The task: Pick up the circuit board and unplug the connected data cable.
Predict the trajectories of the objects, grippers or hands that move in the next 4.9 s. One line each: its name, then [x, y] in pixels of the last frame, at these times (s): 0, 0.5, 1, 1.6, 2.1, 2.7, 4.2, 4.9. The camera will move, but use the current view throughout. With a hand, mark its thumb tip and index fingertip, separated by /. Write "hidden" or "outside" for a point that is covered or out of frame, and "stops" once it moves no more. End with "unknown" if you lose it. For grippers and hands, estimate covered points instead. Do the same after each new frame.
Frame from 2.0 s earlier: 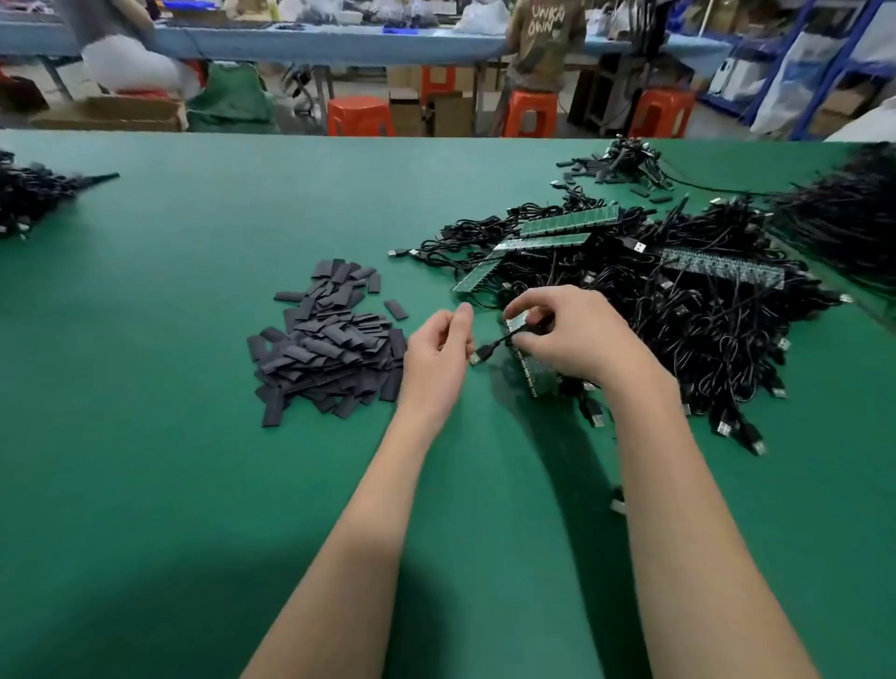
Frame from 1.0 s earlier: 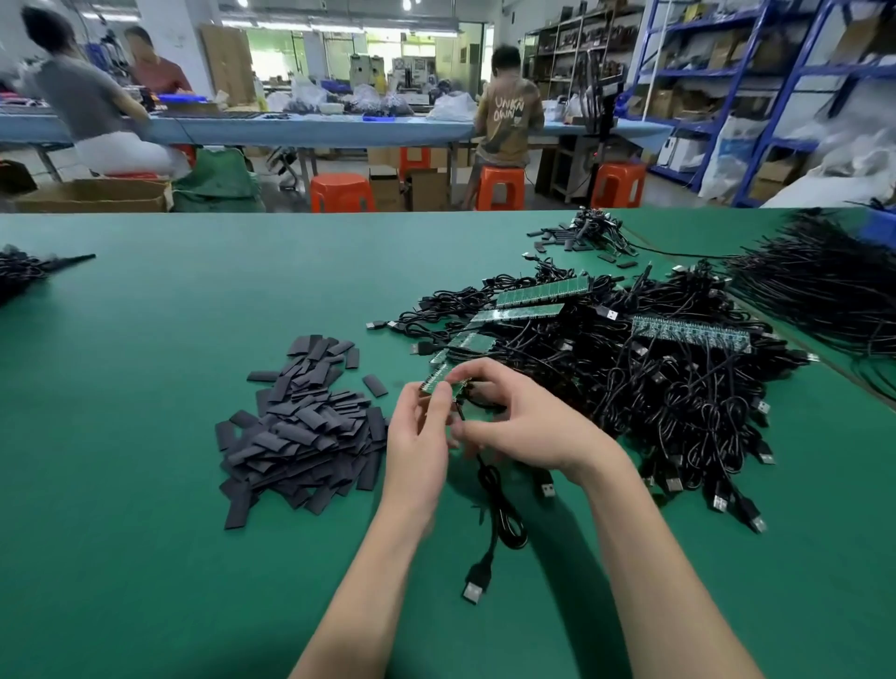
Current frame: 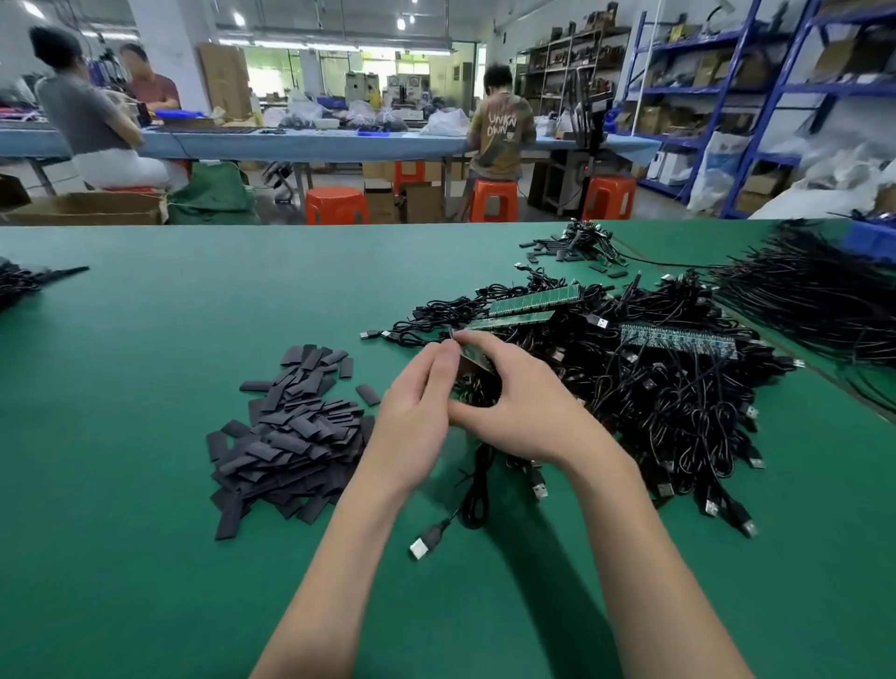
green circuit board strip with cables: [469, 358] [492, 322] [574, 217] [441, 358] [466, 371] [483, 385] [421, 415] [481, 282]
black USB data cable: hidden hidden hidden [491, 488] [498, 509] [499, 517] [506, 530] [519, 561]
left hand: [452, 343]/[471, 338] [480, 350]/[489, 321] [399, 338]/[408, 334] [400, 351]/[397, 340] [448, 334]/[444, 378] [469, 347]/[461, 392] [480, 419]/[485, 416] [541, 258]/[533, 255]
right hand: [435, 397]/[451, 331] [481, 328]/[472, 288] [649, 215]/[622, 179] [490, 349]/[493, 343] [475, 378]/[481, 389] [486, 389]/[491, 396] [489, 412]/[503, 413] [460, 526]/[457, 515]

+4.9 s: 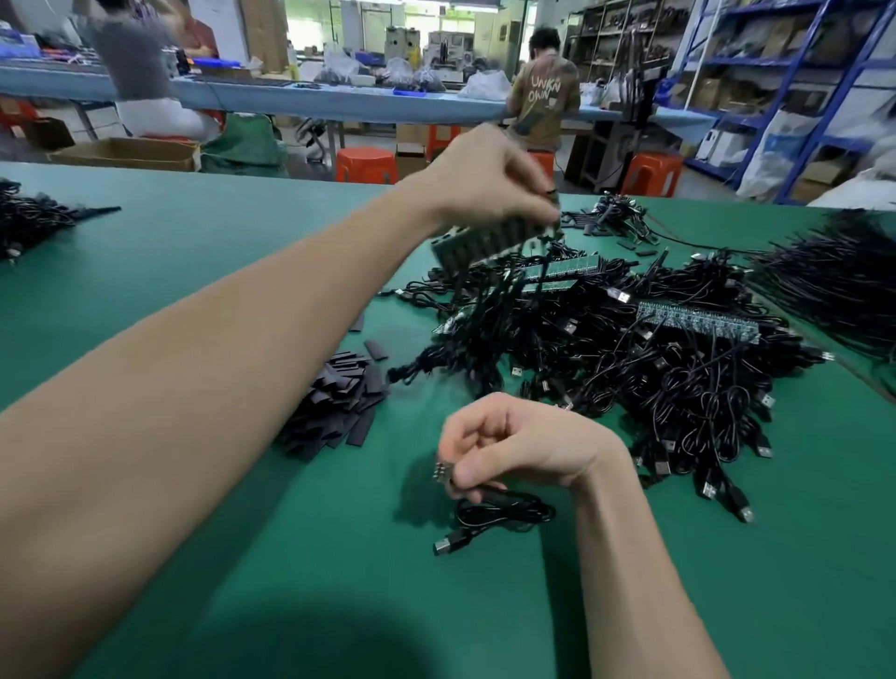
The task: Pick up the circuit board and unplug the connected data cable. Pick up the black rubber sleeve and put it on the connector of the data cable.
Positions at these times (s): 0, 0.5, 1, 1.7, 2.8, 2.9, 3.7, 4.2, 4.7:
green circuit board strip with cables: [493, 238] [581, 295] [657, 344] stops
black USB data cable: [498, 512] [482, 502] [471, 494] [452, 497] [440, 508] [440, 509] [427, 515] stops
black rubber sleeve: hidden hidden hidden hidden [424, 329] [464, 338] [476, 352] stops

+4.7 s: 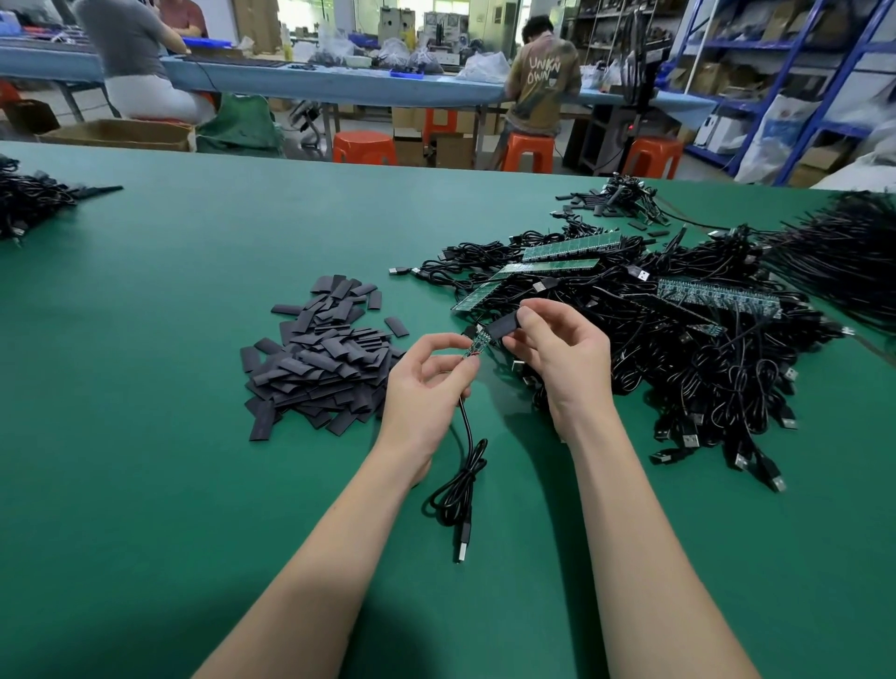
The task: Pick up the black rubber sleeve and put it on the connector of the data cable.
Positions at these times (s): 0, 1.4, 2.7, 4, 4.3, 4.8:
black USB data cable: [458, 486] [447, 484] [441, 465] stops
black rubber sleeve: [503, 326] [522, 317] [504, 337] [499, 332] [498, 329] [487, 323]
right hand: [522, 315]/[519, 311] [506, 331]/[527, 307] [511, 326]/[523, 303] [494, 337]/[502, 315] [490, 335]/[497, 308] [484, 330]/[492, 298]

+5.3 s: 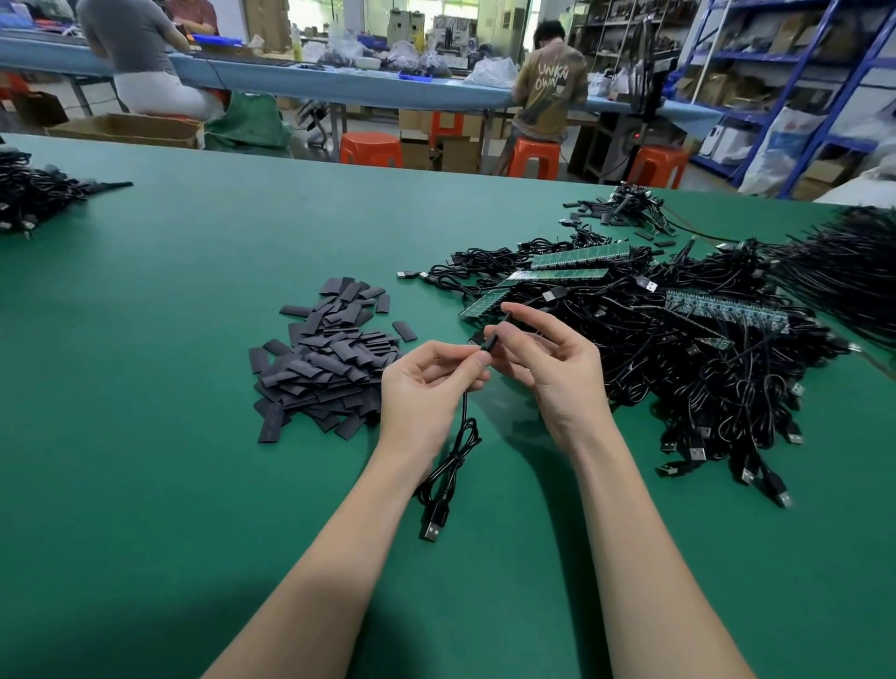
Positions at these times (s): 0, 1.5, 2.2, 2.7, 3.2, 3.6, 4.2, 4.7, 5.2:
black rubber sleeve: [496, 333] [489, 333] [493, 326] [500, 332] [498, 337] [498, 343] [496, 349] [493, 352] [483, 325]
left hand: [483, 361]/[478, 357] [476, 361]/[470, 354] [473, 364]/[469, 357] [479, 365]/[478, 354] [480, 367]/[478, 361] [482, 374]/[481, 362] [481, 372]/[484, 364] [480, 373]/[483, 368] [461, 363]/[461, 360]
right hand: [497, 330]/[501, 307] [486, 331]/[506, 301] [481, 341]/[497, 312] [487, 341]/[495, 326] [485, 346]/[482, 336] [484, 350]/[477, 354] [491, 351]/[485, 358] [486, 359]/[480, 364] [465, 341]/[484, 312]

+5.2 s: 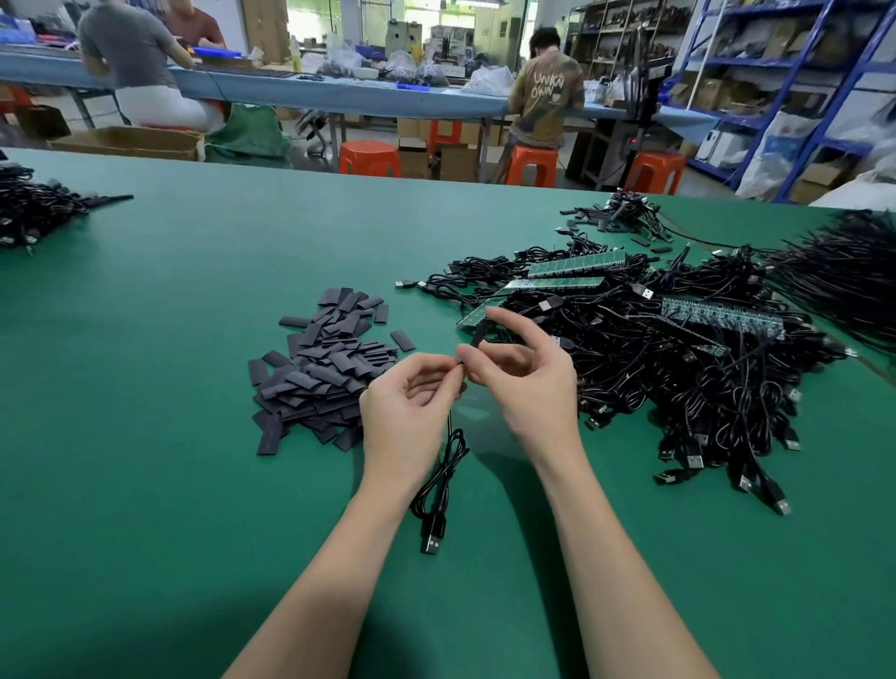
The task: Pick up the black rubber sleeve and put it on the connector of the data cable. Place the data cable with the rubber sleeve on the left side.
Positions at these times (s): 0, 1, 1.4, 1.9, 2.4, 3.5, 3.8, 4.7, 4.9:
black USB data cable: [440, 477] [442, 477] [443, 473] [441, 297] [380, 266] [341, 282] stops
black rubber sleeve: [480, 335] [475, 339] [481, 339] [447, 299] [415, 261] stops
left hand: [459, 373]/[459, 370] [460, 372]/[457, 373] [477, 370]/[463, 362] [445, 292]/[449, 300] [394, 288]/[363, 258] [438, 302]/[411, 279] [477, 282]/[442, 281] [543, 283]/[519, 283] [535, 264]/[525, 271]
right hand: [462, 351]/[480, 322] [469, 342]/[480, 323] [482, 339]/[492, 323] [522, 332]/[528, 326] [475, 352]/[469, 357] [464, 365]/[455, 380] [472, 361]/[461, 374] [511, 355]/[501, 352] [523, 345]/[514, 344]

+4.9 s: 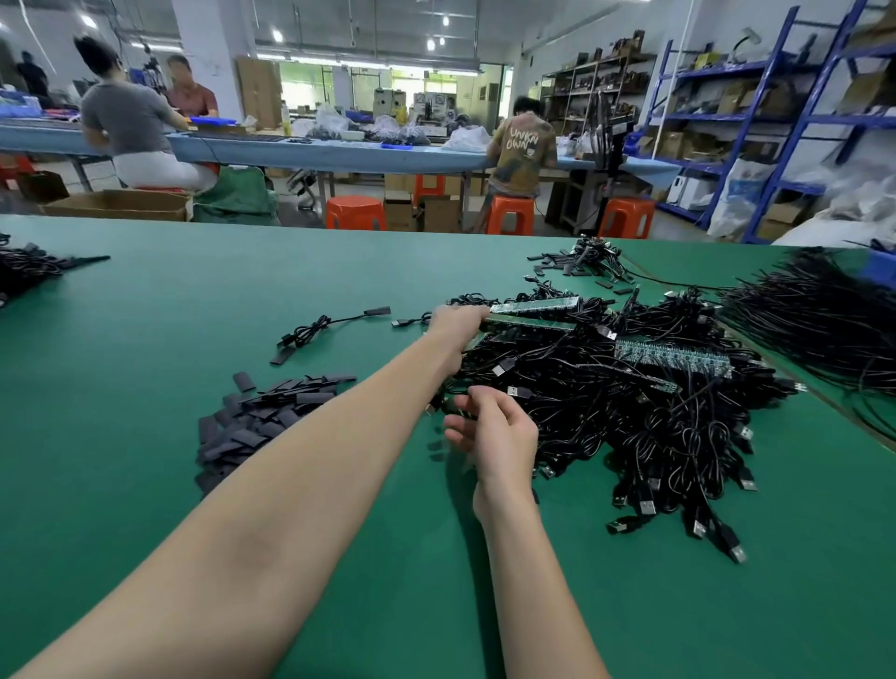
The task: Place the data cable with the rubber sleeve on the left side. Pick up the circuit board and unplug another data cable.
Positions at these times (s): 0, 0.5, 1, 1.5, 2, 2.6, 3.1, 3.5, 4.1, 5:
green circuit board strip with cables: [645, 375] [642, 379] [444, 297] [431, 358] [420, 362] [421, 369] [396, 369] [415, 367] [428, 370] [428, 370]
black USB data cable: hidden hidden hidden [476, 439] [437, 448] [440, 453] [474, 476] [450, 530] [463, 465] [390, 553]
left hand: [489, 312]/[482, 318] [609, 378]/[612, 372] [396, 293]/[399, 298] [394, 318]/[394, 325] [417, 297]/[396, 368] [416, 301]/[390, 370] [382, 299]/[378, 362] [371, 320]/[398, 334] [443, 417]/[442, 421] [411, 412]/[414, 415]
right hand: [471, 393]/[463, 393] [493, 426]/[480, 398] [535, 335]/[529, 341] [467, 357]/[472, 355] [415, 365]/[417, 359] [420, 371]/[416, 365] [458, 350]/[456, 338] [433, 389]/[431, 377] [441, 350]/[447, 355] [404, 395]/[408, 391]

